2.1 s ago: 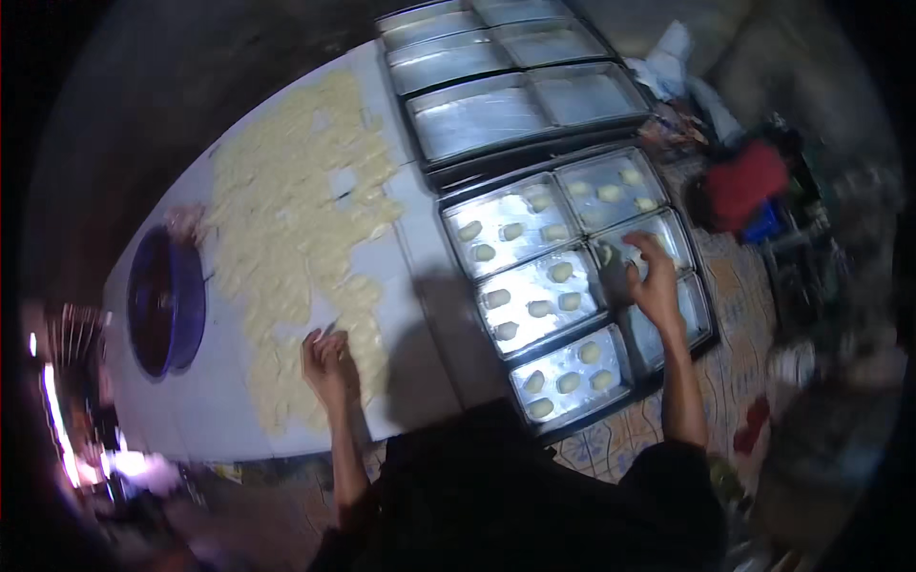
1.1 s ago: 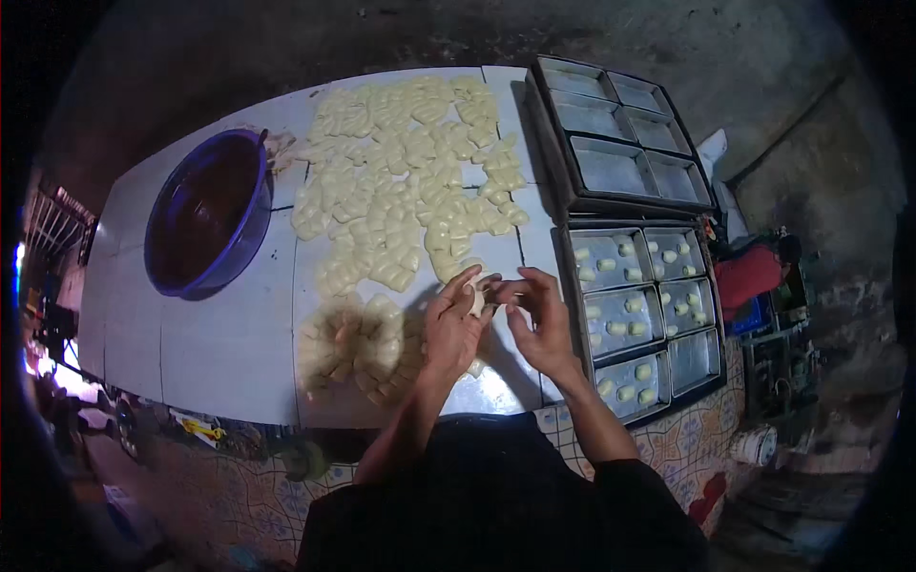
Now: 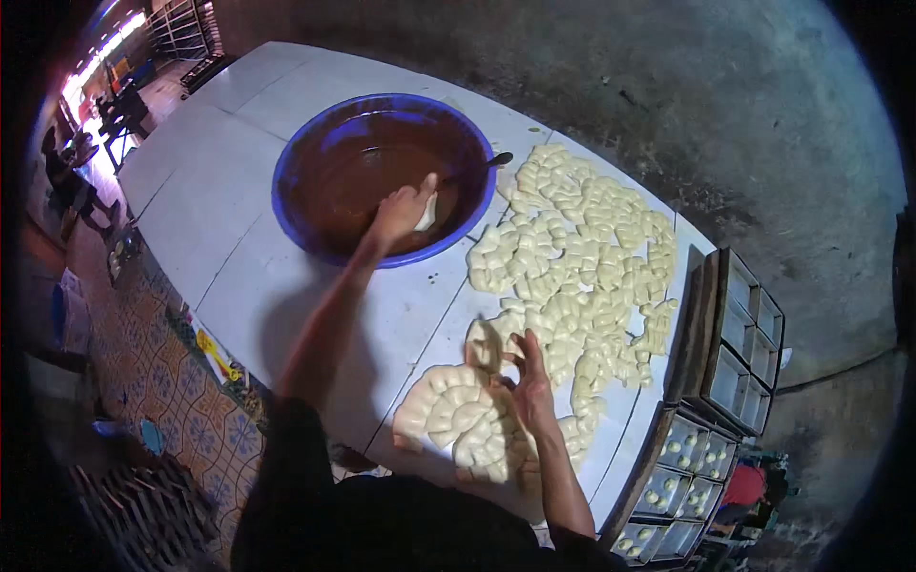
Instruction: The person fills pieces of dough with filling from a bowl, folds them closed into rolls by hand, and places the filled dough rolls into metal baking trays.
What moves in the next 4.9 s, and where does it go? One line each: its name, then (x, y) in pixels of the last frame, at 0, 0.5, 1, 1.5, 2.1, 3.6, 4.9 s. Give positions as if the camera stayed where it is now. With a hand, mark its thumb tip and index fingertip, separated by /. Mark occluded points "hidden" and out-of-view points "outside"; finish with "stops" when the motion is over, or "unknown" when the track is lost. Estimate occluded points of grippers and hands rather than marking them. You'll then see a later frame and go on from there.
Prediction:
pale dough piece: (425, 213) (485, 325) (547, 425) (618, 487) (628, 541) (672, 534) (672, 534)
left hand: (443, 182)/(436, 208) (465, 267)/(481, 265) (539, 422)/(545, 374) (620, 488)/(614, 479) (651, 549)/(665, 537) (567, 458)/(570, 447) (571, 414)/(585, 385)
right hand: (543, 380)/(530, 327) (523, 353)/(511, 333) (551, 431)/(556, 418) (634, 486)/(635, 482) (629, 551)/(644, 530) (700, 495)/(704, 493) (593, 395)/(596, 389)

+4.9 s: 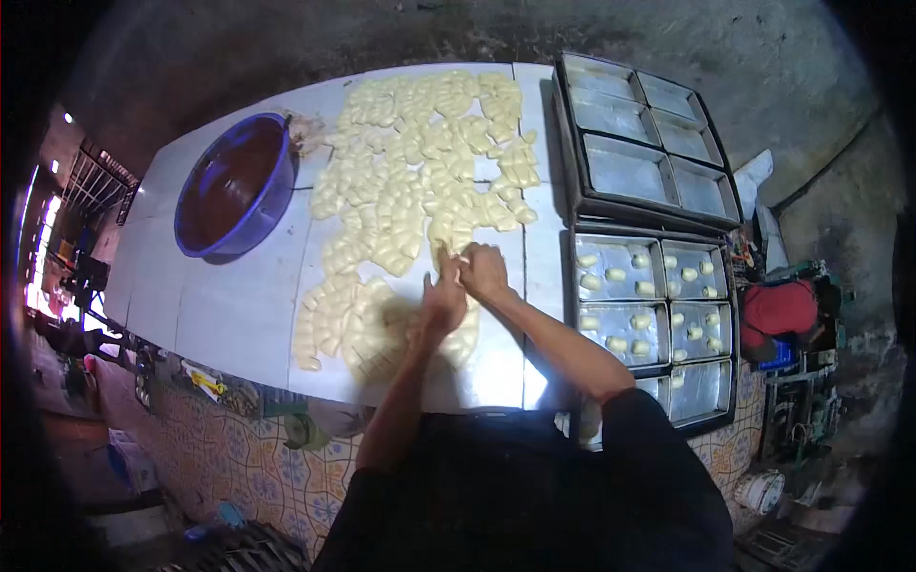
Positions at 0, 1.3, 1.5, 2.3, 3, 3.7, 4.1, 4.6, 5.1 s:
pale dough piece: (458, 260) (289, 263) (256, 190) (315, 254) (460, 336) (655, 413) (674, 404) stops
left hand: (455, 285)/(450, 250) (265, 269)/(298, 249) (234, 183)/(266, 188) (277, 258)/(323, 249) (458, 340)/(459, 323) (607, 378)/(612, 346) (453, 296)/(450, 282) (406, 289)/(416, 276) (459, 272)/(464, 265)
right hand: (468, 256)/(472, 251) (307, 284)/(318, 245) (319, 259)/(342, 222) (356, 254)/(353, 248) (480, 333)/(479, 325) (646, 423)/(659, 386) (670, 410)/(671, 390) (519, 312)/(513, 296) (542, 281)/(551, 266)

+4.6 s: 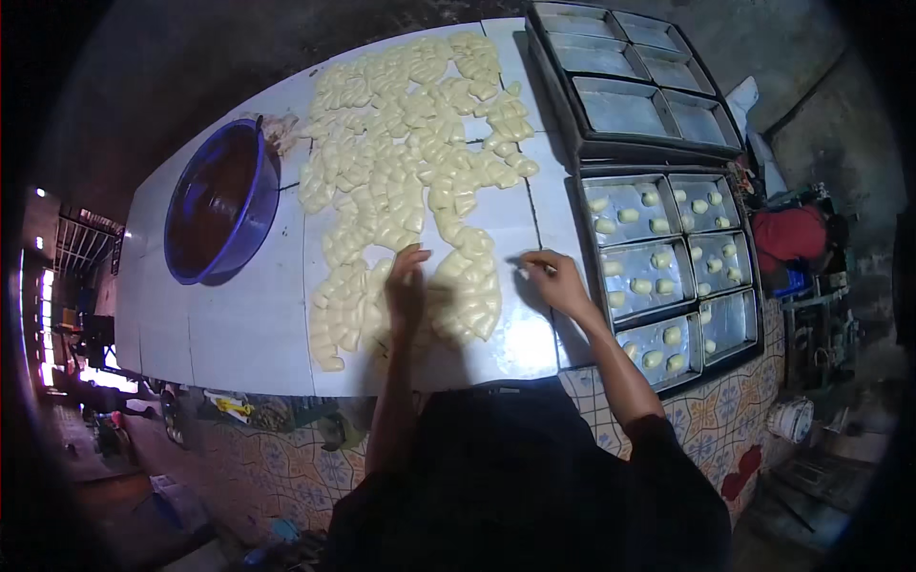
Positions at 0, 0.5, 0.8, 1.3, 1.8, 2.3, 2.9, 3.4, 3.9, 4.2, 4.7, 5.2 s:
pale dough piece: hidden (558, 237) (551, 255) (545, 262) stops
pale dough piece: hidden hidden hidden (479, 217) (433, 255) (336, 297) (378, 267) (311, 276) (264, 225) (279, 221) (381, 263) (547, 309)
pale dough piece: hidden hidden hidden hidden hidden (516, 284) (534, 298) stops
left hand: (419, 263)/(427, 248) (470, 236)/(474, 228) (485, 184)/(483, 180) (486, 205)/(489, 192) (372, 184)/(395, 180) (279, 267)/(288, 244) (369, 286)/(354, 257) (266, 289)/(291, 266) (257, 173)/(272, 215) (227, 201)/(281, 201) (367, 268)/(372, 253) (537, 325)/(545, 293)
right hand: (540, 267)/(530, 252) (562, 231)/(568, 214) (545, 272)/(550, 241) (542, 155)/(534, 147) (450, 226)/(440, 227) (495, 282)/(488, 285) (376, 275)/(369, 240) (293, 282)/(313, 253) (327, 241)/(334, 227) (328, 229)/(331, 222) (382, 260)/(371, 246) (544, 311)/(547, 285)

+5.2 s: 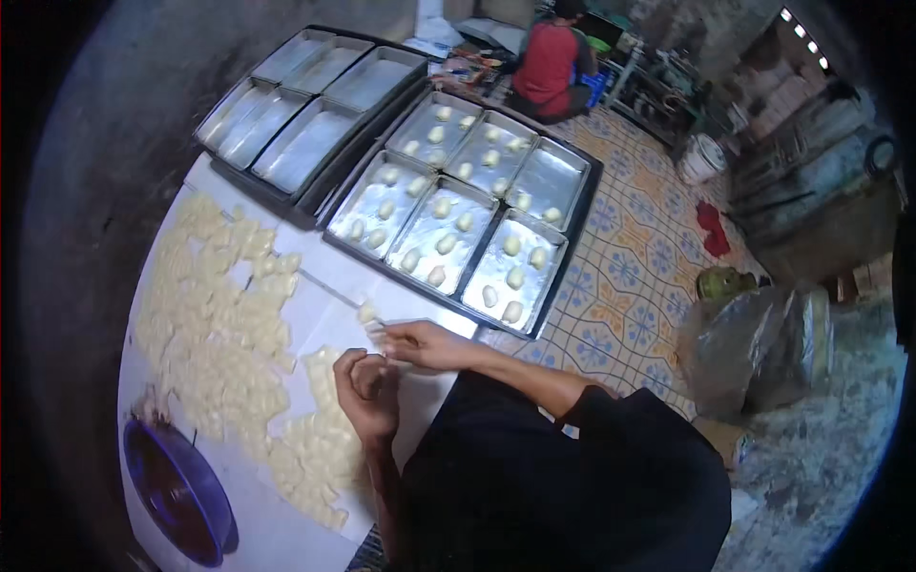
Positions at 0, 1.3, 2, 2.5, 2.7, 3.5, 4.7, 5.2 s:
pale dough piece: (368, 312) (345, 346) (261, 493) (209, 480) (189, 475) (303, 432) (544, 155) (542, 164)
pale dough piece: (386, 350) hidden hidden hidden hidden hidden (542, 183) (542, 183)
left hand: (392, 368)/(367, 347) (331, 403)/(324, 391) (252, 505)/(248, 480) (173, 464)/(199, 465) (168, 475)/(196, 471) (298, 432)/(296, 419) (358, 364)/(347, 363) (355, 405)/(348, 395)
right hand: (386, 353)/(373, 331) (357, 331)/(354, 325) (272, 498)/(258, 478) (236, 453)/(238, 429) (241, 458)/(236, 432) (297, 433)/(287, 429) (547, 162)/(534, 142) (384, 357)/(378, 350)

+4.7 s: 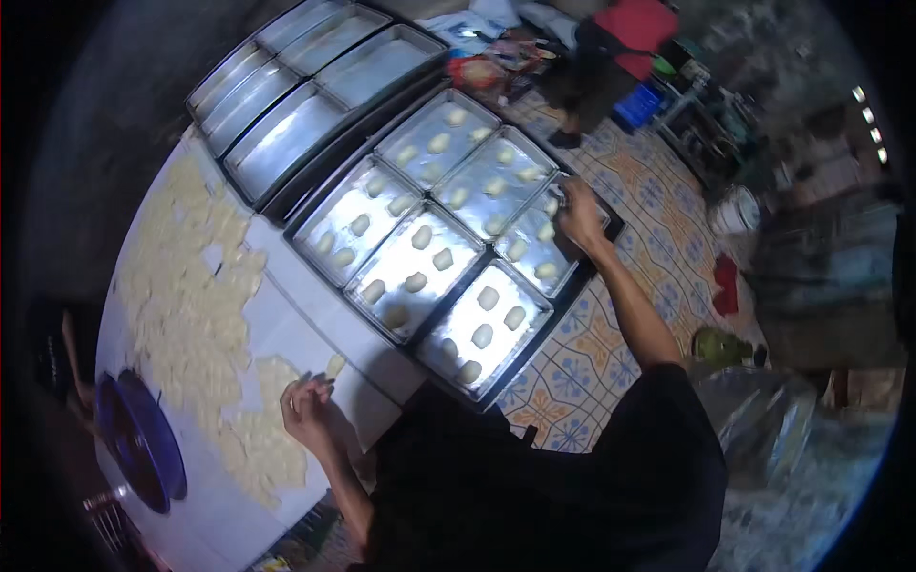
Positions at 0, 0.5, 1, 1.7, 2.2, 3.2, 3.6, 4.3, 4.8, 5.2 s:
pale dough piece: (335, 366) (326, 375) (221, 481) (165, 447) (182, 459) (525, 314) (583, 226) (551, 260) (509, 301) hidden
pale dough piece: hidden hidden hidden hidden hidden hidden hidden hidden (258, 318) (263, 423)
left hand: (303, 388)/(295, 381) (295, 424)/(291, 412) (240, 454)/(238, 448) (135, 413)/(165, 416) (182, 466)/(198, 428) (396, 365)/(365, 324) (351, 363)/(346, 350) (304, 408)/(301, 398) (275, 434)/(270, 426) (253, 447)/(247, 429)
right hand: (563, 204)/(554, 179) (335, 378)/(331, 369) (219, 470)/(219, 454) (197, 449)/(198, 409) (214, 433)/(210, 430) (526, 305)/(507, 284) (586, 235)/(573, 222) (542, 251)/(531, 233) (257, 333)/(258, 319) (242, 442)/(230, 433)

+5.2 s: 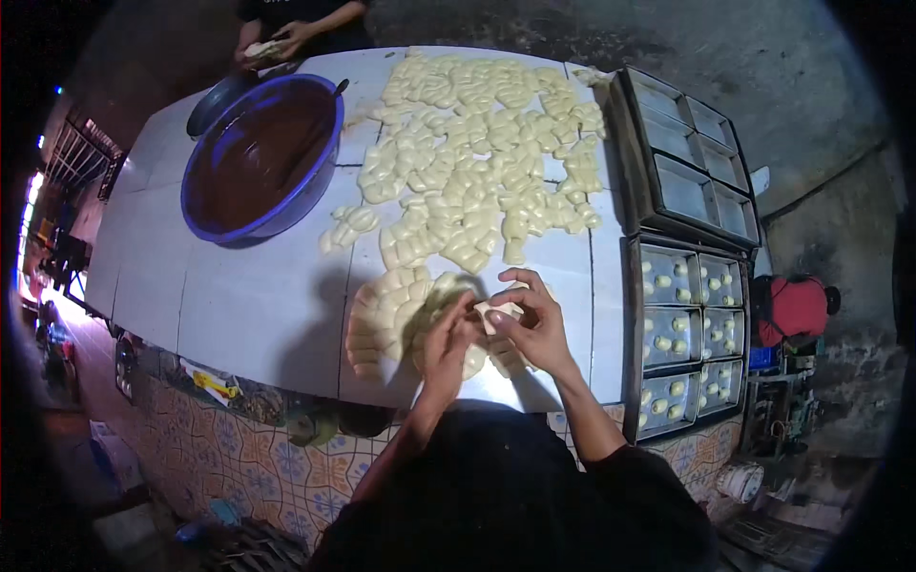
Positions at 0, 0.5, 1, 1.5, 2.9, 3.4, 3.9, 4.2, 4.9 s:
pale dough piece: (497, 315) (433, 298) (303, 202) (425, 262) (568, 284) stops
pale dough piece: (514, 253) (514, 253) (514, 253) (514, 253) (512, 247) (489, 321) (424, 251) (284, 202) (426, 270)
left hand: (471, 321)/(471, 301) (372, 293)/(410, 271) (302, 146)/(308, 175) (379, 241)/(406, 243) (469, 329)/(467, 321) (474, 315)/(467, 297) (325, 270)/(387, 232) (294, 145)/(293, 156) (426, 279)/(419, 258)
right hand: (491, 311)/(491, 294) (402, 301)/(397, 267) (407, 260)/(410, 229) (428, 270)/(424, 257) (511, 256)/(510, 240) (480, 310)/(469, 299) (426, 294)/(416, 250) (420, 270)/(422, 235) (444, 296)/(438, 270)

